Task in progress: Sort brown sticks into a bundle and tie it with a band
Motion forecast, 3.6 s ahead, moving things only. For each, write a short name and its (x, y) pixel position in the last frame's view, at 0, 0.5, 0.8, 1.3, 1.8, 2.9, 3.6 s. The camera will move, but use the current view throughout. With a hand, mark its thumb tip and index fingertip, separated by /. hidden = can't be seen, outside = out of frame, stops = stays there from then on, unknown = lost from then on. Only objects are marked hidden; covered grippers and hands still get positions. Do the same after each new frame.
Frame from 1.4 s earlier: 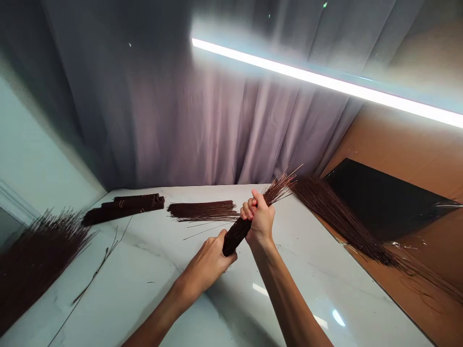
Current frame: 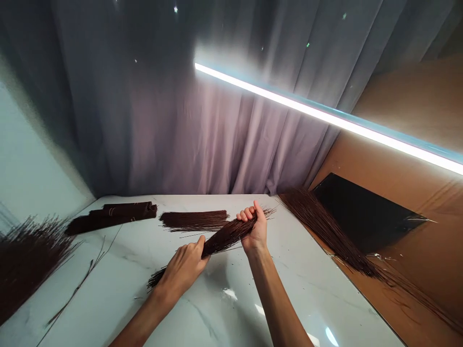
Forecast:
bundle of brown sticks: (213, 245) (210, 238) (221, 251) (217, 254) (187, 247) (179, 248) (198, 264)
left hand: (205, 252)/(207, 252) (206, 244)/(205, 241) (211, 261)/(212, 253) (208, 258)/(212, 245) (167, 254)/(179, 246) (167, 255)/(169, 248) (181, 277)/(193, 262)
right hand: (262, 196)/(255, 212) (217, 215)/(220, 212) (236, 209)/(238, 217) (247, 214)/(240, 229) (273, 206)/(262, 205) (270, 221)/(259, 218) (229, 218)/(228, 228)

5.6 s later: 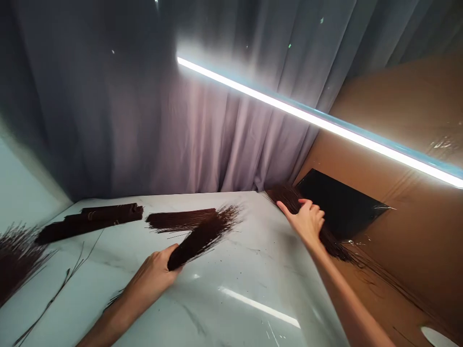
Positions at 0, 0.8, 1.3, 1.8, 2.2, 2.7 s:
bundle of brown sticks: hidden (164, 242) (168, 243) (165, 239) (175, 248) (188, 241)
second bundle of brown sticks: (304, 217) (305, 218) (300, 219) (272, 215) (208, 237) hidden
right hand: (278, 201)/(294, 204) (293, 227)/(317, 221) (294, 226)/(301, 227) (265, 225)/(270, 229) (194, 252)/(201, 263) (184, 267)/(189, 249)

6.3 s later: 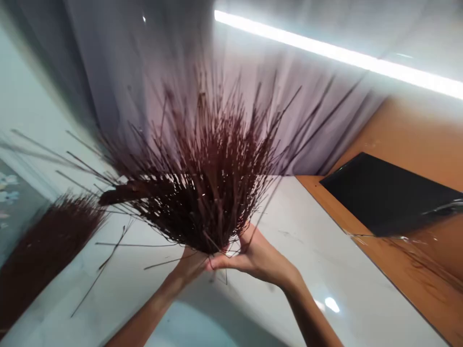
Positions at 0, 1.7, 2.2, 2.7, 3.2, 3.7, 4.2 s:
bundle of brown sticks: (210, 207) (217, 203) (221, 203) (217, 201) (226, 218) (226, 221) (240, 222)
left hand: (229, 249)/(226, 240) (231, 232)/(227, 217) (223, 232)/(220, 213) unknown
right hand: (214, 266)/(218, 225) (194, 238)/(205, 212) (194, 239)/(207, 212) (197, 230)/(211, 209) (223, 213)/(219, 210) (225, 215)/(223, 210) (246, 205)/(248, 188)

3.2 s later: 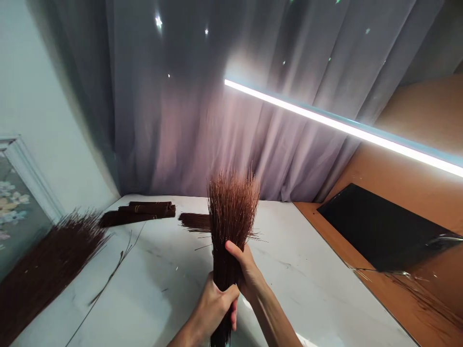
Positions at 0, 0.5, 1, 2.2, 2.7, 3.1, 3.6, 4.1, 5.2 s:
bundle of brown sticks: (229, 246) (228, 249) (242, 250) (242, 259) (240, 273) (235, 262) (235, 263) (239, 265) (239, 270)
left hand: (243, 289)/(235, 307) (242, 290)/(226, 293) (230, 293)/(227, 271) (236, 327)/(228, 313) (230, 339)/(229, 322) (226, 324)/(227, 309) (223, 329)/(227, 313) (221, 339)/(222, 323) (224, 334)/(217, 320)
right hand: (227, 241)/(222, 237) (228, 242)/(226, 237) (249, 233)/(250, 216) (283, 236)/(253, 225) unknown

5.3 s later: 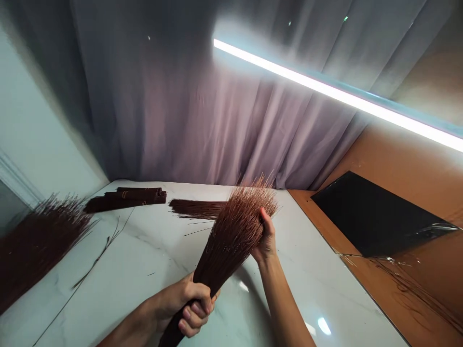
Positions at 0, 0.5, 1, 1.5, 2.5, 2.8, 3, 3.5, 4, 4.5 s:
bundle of brown sticks: (224, 254) (210, 240) (221, 235) (221, 235) (212, 234) (208, 235) (206, 242) (199, 257) stops
left hand: (205, 314)/(198, 303) (212, 284)/(204, 277) (220, 280)/(213, 270) (196, 266)/(199, 242) (186, 259)/(191, 237) (179, 256)/(188, 238) (169, 263)/(182, 241) (152, 278)/(173, 257) (150, 278)/(172, 255) (150, 279)/(172, 253)
right hand: (262, 208)/(246, 207) (224, 218)/(212, 216) unknown

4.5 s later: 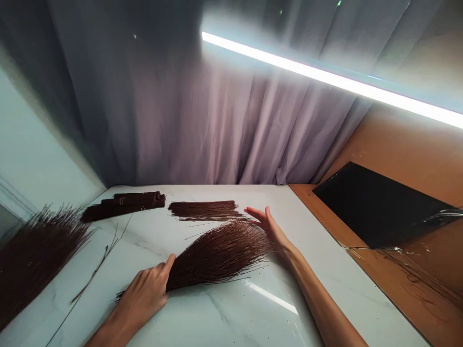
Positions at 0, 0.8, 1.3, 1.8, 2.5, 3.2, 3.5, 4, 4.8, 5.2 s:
bundle of brown sticks: (203, 260) (202, 261) (202, 261) (200, 257) (196, 249) (196, 245) (198, 245) (192, 245) (174, 242) (176, 241)
rubber band: hidden hidden hidden hidden hidden hidden (449, 295) (357, 291) (208, 283) (206, 283)

